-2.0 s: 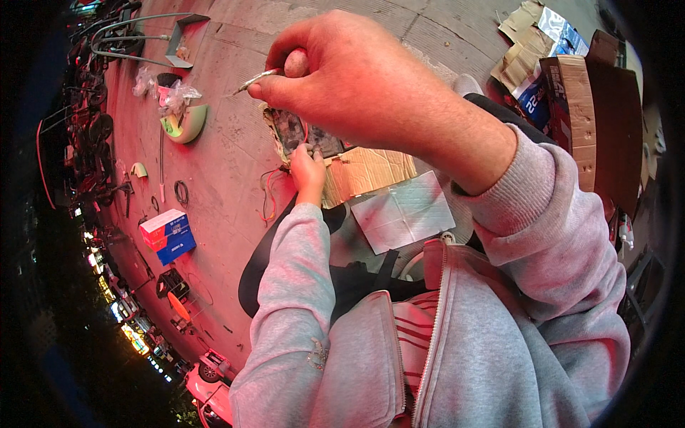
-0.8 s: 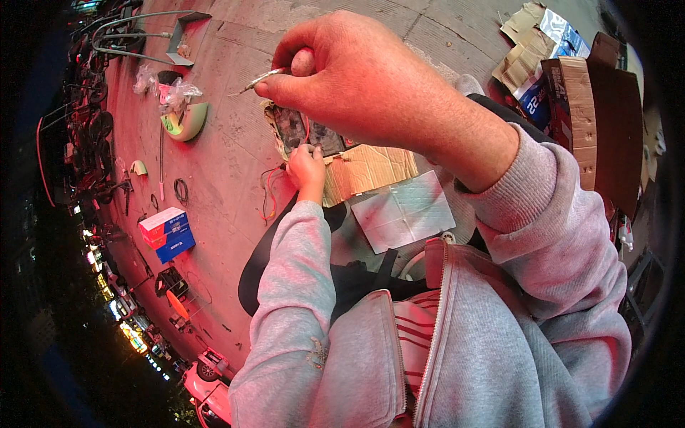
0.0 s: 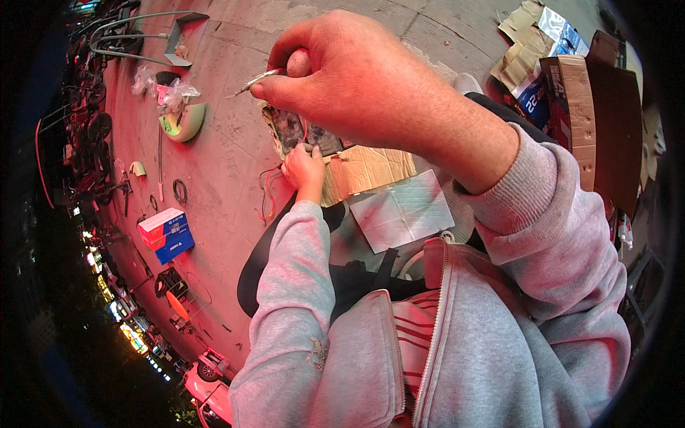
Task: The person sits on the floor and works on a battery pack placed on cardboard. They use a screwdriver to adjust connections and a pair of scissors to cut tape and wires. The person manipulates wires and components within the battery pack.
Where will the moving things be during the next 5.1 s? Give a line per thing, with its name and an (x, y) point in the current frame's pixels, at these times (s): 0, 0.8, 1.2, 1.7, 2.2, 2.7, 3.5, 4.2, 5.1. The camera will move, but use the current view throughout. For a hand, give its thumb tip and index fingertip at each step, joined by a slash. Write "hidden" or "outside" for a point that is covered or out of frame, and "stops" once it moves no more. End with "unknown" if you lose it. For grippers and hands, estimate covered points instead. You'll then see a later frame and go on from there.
wooden-handled screwdriver: (299, 62) (298, 64) (300, 63) (302, 64) (302, 65) (286, 57) (370, 52) (355, 53) (360, 58)
wire wrapped in clear tape: (260, 77) (260, 79) (261, 78) (262, 78) (263, 80) (249, 76) (167, 184) (151, 165) (161, 194)
left hand: (314, 151)/(309, 150) (315, 150)/(312, 149) (316, 149)/(312, 148) (316, 148)/(312, 149) (316, 150)/(313, 150) (221, 100)/(240, 74) (111, 209)/(120, 180) (106, 186)/(114, 161) (116, 205)/(128, 180)
right hand: (273, 88)/(286, 85) (275, 91)/(287, 86) (272, 90)/(285, 85) (276, 91)/(291, 88) (269, 92)/(293, 77) (253, 90)/(272, 79) (323, 23)/(345, 33) (340, 37)/(352, 39) (354, 57)/(372, 46)

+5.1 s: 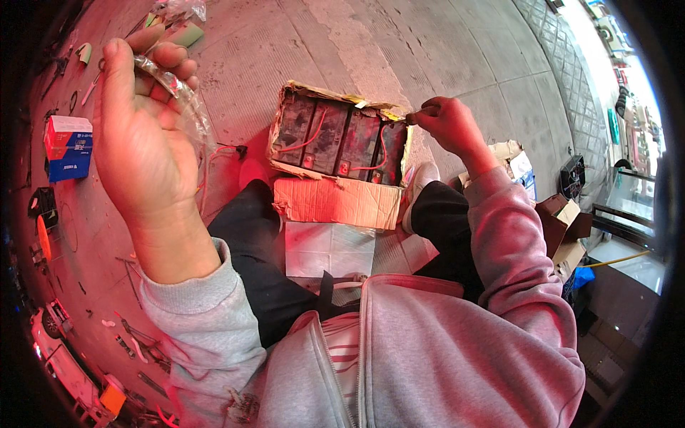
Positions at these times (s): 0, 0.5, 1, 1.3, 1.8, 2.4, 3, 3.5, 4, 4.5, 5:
wooden-handled screwdriver: (413, 118) (421, 114) (414, 115) (412, 114) (411, 107) (395, 112) (412, 111) stops
wire wrapped in clear tape: (186, 98) (187, 96) (196, 90) (196, 92) (198, 89) (214, 103) (203, 109) (200, 109) (195, 116) (206, 108) (210, 106)
left hand: (107, 55)/(155, 35) (107, 52)/(148, 29) (117, 48)/(155, 27) (117, 48)/(157, 29) (123, 42)/(163, 26) (131, 24)/(193, 11) (103, 36)/(152, 15) (98, 35)/(141, 13) (93, 25)/(148, 4) (113, 22)/(159, 5) (120, 28)/(166, 14)
right hand: (414, 116)/(425, 116) (429, 100)/(434, 114) (414, 103)/(424, 116) (410, 99)/(418, 109) (416, 72)/(415, 84) (388, 97)/(393, 108) (416, 105)/(425, 97) (413, 99)/(426, 90) (422, 103)/(433, 95) (416, 103)/(426, 94) (414, 98)/(423, 94)

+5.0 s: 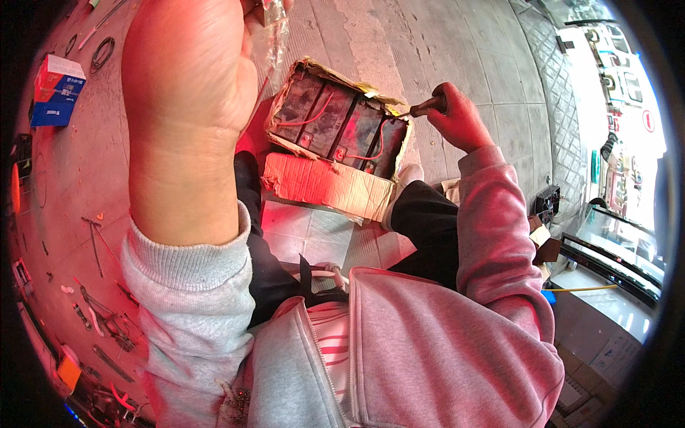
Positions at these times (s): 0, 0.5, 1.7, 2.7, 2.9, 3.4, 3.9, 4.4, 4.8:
right hand: (426, 99)/(433, 98) (430, 101)/(444, 103) (435, 107)/(444, 99) (428, 108)/(441, 103) (423, 102)/(436, 93) (428, 108)/(439, 103) (428, 103)/(442, 108) (424, 105)/(434, 97) (425, 106)/(435, 102)

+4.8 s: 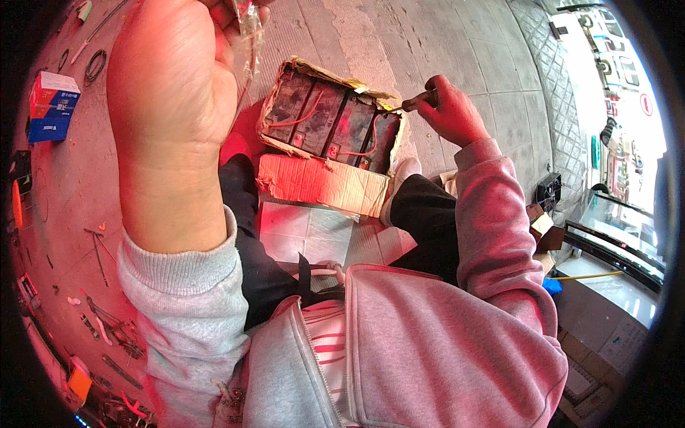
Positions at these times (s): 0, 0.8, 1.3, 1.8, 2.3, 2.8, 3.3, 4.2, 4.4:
wooden-handled screwdriver: (411, 104) (415, 107) (415, 108) (421, 115) (461, 140) (450, 131) (433, 117) (418, 111) (417, 110)
wire wrapped in clear tape: (252, 43) (261, 36) (261, 38) (270, 34) hidden hidden hidden hidden (233, 86)
short red jumper wire: (374, 147) (374, 147) (374, 147) (374, 147) (374, 147) (361, 148) (368, 130) outside outside
left hand: outside outside outside outside (359, 107)/(352, 108) (362, 123)/(352, 117) (367, 149)/(355, 144) outside outside
right hand: (415, 98)/(427, 94) (424, 106)/(431, 97) (426, 111)/(424, 99) (438, 124)/(427, 110) (475, 155)/(473, 134) (465, 143)/(458, 125) (447, 125)/(440, 112) (428, 112)/(424, 102) (427, 110)/(423, 103)

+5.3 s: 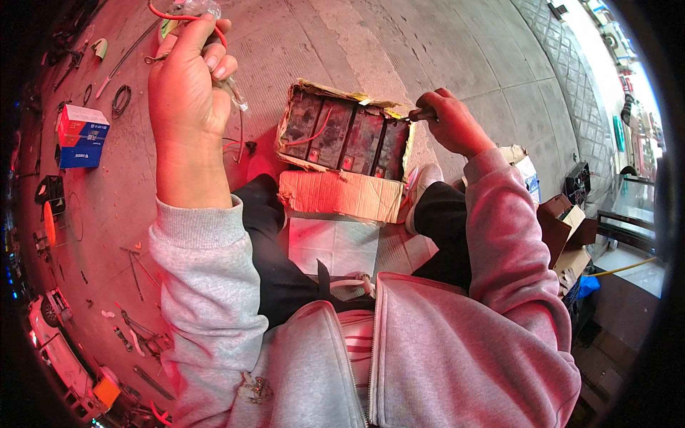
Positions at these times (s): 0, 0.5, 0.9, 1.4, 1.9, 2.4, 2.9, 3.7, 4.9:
wire wrapped in clear tape: (234, 94) (233, 94) (230, 95) (226, 96) (227, 97) (229, 99) (224, 100) (212, 110) (208, 112)
short red jumper wire: (190, 18) (187, 19) (204, 37) (195, 33) (193, 28) (184, 24) (181, 25) (171, 34) (172, 38)
left hand: (208, 18)/(206, 16) (202, 19)/(209, 18) (193, 24)/(201, 19) (189, 25)/(199, 20) (191, 26)/(202, 19) (196, 26)/(204, 20) (198, 23)/(206, 21) (181, 33)/(190, 32) (181, 33)/(188, 33)
right hand: (428, 115)/(422, 104) (409, 102)/(422, 97) (412, 101)/(424, 94) (418, 99)/(432, 95) (408, 94)/(421, 93) (416, 100)/(428, 96) stops

